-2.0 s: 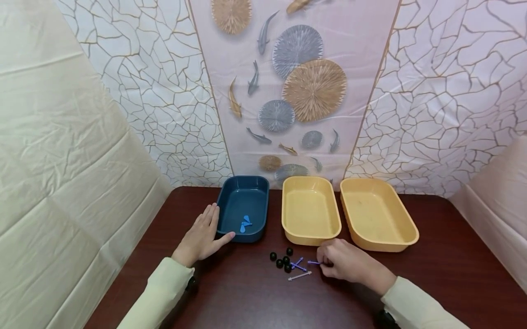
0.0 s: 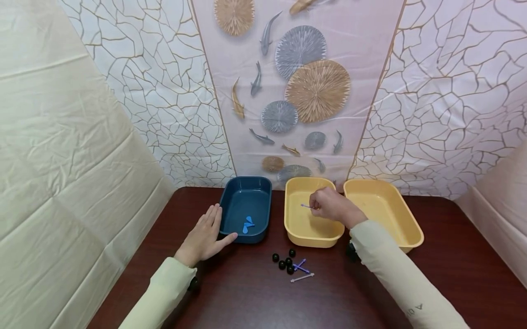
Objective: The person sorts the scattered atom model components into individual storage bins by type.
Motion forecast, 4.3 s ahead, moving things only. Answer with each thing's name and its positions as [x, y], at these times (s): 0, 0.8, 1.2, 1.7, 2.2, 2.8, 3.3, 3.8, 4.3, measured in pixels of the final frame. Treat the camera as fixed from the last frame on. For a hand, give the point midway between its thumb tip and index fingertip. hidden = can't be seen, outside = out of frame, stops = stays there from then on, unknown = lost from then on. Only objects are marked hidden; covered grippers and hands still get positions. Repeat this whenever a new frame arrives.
short purple bond stick: [306, 206] [310, 222] [310, 222] hidden hidden hidden hidden hidden hidden
long pale gray bond stick: [302, 278] [302, 278] [302, 278] [302, 278] [302, 278] [302, 278] [303, 280] [306, 273] [308, 258]
right hand: [317, 208] [321, 208] [324, 218] [322, 241] [320, 262] [317, 276] [318, 280] [322, 272] [323, 254]

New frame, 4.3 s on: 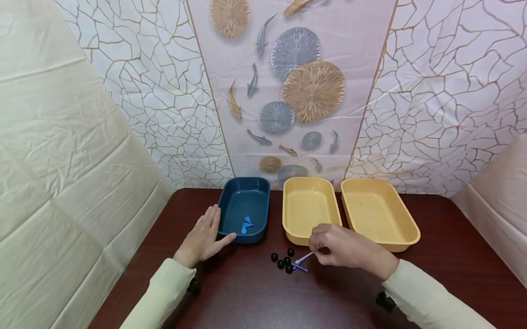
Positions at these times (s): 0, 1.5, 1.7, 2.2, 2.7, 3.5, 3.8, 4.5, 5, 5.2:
long pale gray bond stick: [306, 257] hidden hidden [301, 221] stops
right hand: [321, 252] [319, 209] [317, 211] [314, 213] [321, 209] [321, 226] [319, 238] [313, 261] [309, 268] [308, 269]

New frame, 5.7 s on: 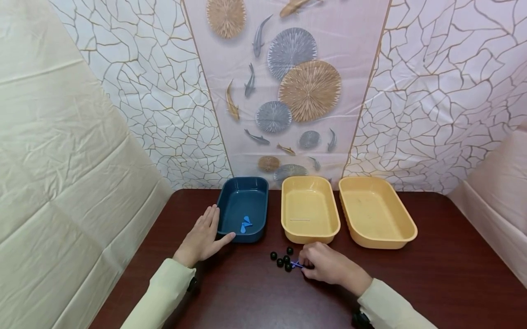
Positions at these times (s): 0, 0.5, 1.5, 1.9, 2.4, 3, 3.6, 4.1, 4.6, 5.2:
short purple bond stick: [297, 265] [298, 264] [303, 246] [305, 228] [304, 212] [305, 209] [302, 214] [307, 194] stops
right hand: [306, 266] [309, 266] [315, 248] [315, 230] [316, 215] [317, 212] [312, 215] [315, 213] [312, 233] [306, 253]

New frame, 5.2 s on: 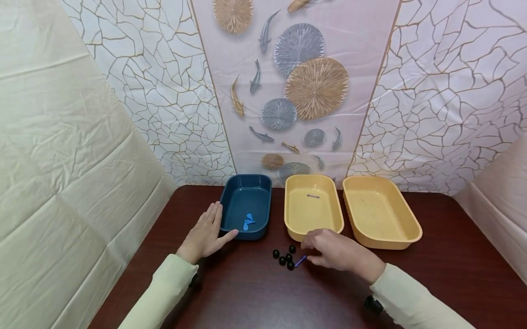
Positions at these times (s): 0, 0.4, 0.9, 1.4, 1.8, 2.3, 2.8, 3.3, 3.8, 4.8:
short purple bond stick: [301, 261] [301, 261] [301, 261] [301, 264] [306, 259] [312, 239] [307, 220] [305, 213] [306, 214] [306, 221]
right hand: [310, 252] [308, 258] [309, 259] [313, 263] [318, 260] [321, 239] [318, 221] [315, 215] [314, 214] [317, 210]

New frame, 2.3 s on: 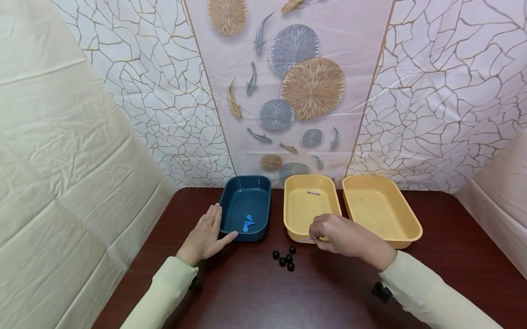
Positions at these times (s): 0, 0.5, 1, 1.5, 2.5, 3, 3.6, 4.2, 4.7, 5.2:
short purple bond stick: [310, 239] [306, 221] [303, 214] [305, 214] [305, 221] [305, 221] hidden hidden hidden hidden
right hand: [320, 239] [317, 222] [313, 215] [314, 215] [315, 210] [311, 218] [304, 233] [299, 249] [299, 253] [298, 253]

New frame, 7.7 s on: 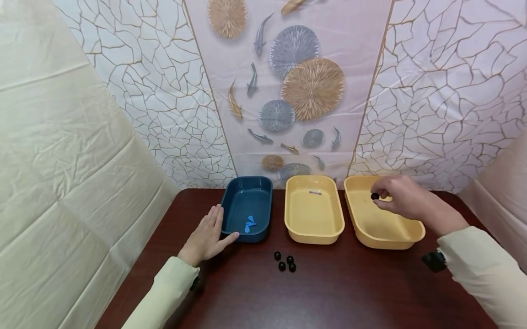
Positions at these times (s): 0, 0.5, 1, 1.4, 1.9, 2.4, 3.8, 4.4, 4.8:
black atom ball: [375, 196] [372, 214] [357, 216] stops
right hand: [376, 199] [374, 216] [370, 218] [375, 203] [372, 197] [352, 203] [304, 256] [297, 267] [297, 271]

